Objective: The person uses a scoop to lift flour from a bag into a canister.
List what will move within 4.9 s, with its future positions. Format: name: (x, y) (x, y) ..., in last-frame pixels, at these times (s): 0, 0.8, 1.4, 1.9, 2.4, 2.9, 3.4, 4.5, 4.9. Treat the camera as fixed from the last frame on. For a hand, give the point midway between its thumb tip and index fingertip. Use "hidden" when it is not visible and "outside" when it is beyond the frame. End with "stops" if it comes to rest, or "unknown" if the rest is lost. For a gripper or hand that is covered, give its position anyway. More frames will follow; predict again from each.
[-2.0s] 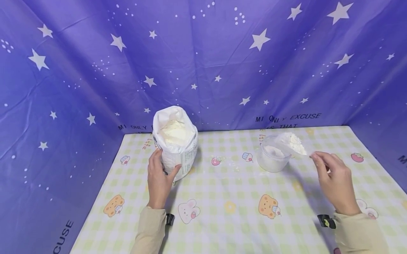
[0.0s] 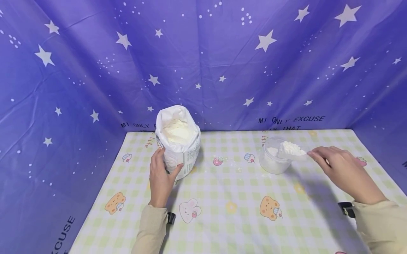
translucent plastic scoop: (293, 151) (293, 152) (293, 151) (292, 150) (292, 149) (284, 142) (275, 133) (243, 129) (234, 129)
right hand: (317, 153) (314, 152) (314, 152) (315, 150) (315, 149) (309, 144) (295, 137) (262, 133) (253, 133)

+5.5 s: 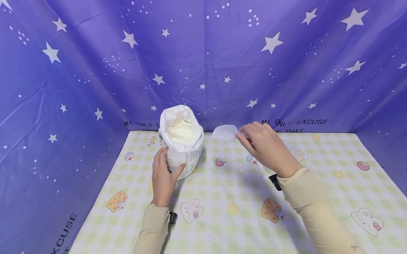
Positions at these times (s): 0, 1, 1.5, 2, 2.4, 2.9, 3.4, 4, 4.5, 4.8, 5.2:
translucent plastic scoop: (226, 132) (207, 131) (201, 134) (197, 134) (192, 133) (188, 133) (185, 133) (181, 133) (178, 134) stops
right hand: (243, 136) (225, 136) (218, 137) (214, 136) (209, 135) (203, 134) (199, 136) (194, 138) (189, 138) stops

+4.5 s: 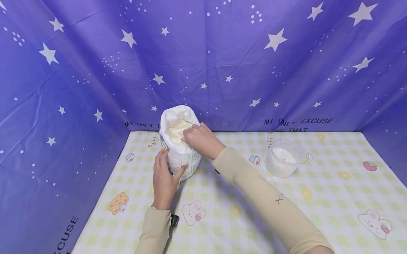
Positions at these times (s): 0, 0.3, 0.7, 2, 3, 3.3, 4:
translucent plastic scoop: (179, 135) (179, 135) (177, 134) (177, 133) (183, 133) (186, 132) (199, 132)
right hand: (190, 139) (191, 139) (191, 138) (189, 137) (202, 135) (205, 135) (219, 137)

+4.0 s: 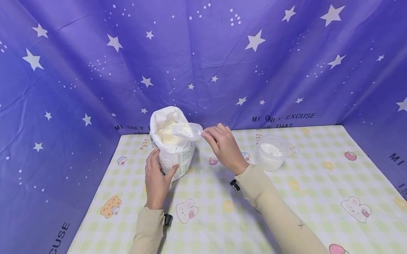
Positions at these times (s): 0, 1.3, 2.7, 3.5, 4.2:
translucent plastic scoop: (188, 131) (216, 132) (249, 136) (268, 140) (278, 144)
right hand: (207, 135) (239, 140) (274, 146) (294, 148) (304, 152)

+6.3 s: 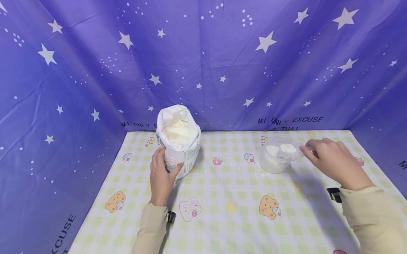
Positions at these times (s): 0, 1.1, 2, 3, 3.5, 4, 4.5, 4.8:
translucent plastic scoop: (289, 150) (288, 148) (285, 140) (256, 128) (239, 125) (221, 127) (212, 128) (205, 129)
right hand: (312, 152) (311, 145) (308, 141) (275, 130) (259, 129) (240, 130) (229, 131) (221, 131)

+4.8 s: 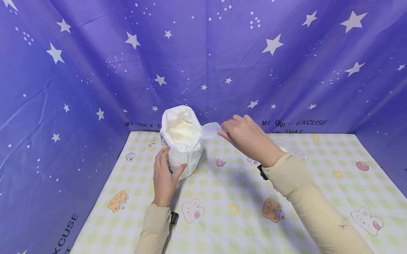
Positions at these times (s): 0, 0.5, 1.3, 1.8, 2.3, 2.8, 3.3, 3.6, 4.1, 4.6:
translucent plastic scoop: (211, 131) (199, 132) (195, 132) (192, 132) (188, 131) stops
right hand: (227, 133) (216, 134) (212, 136) (212, 135) (207, 133) (203, 132) stops

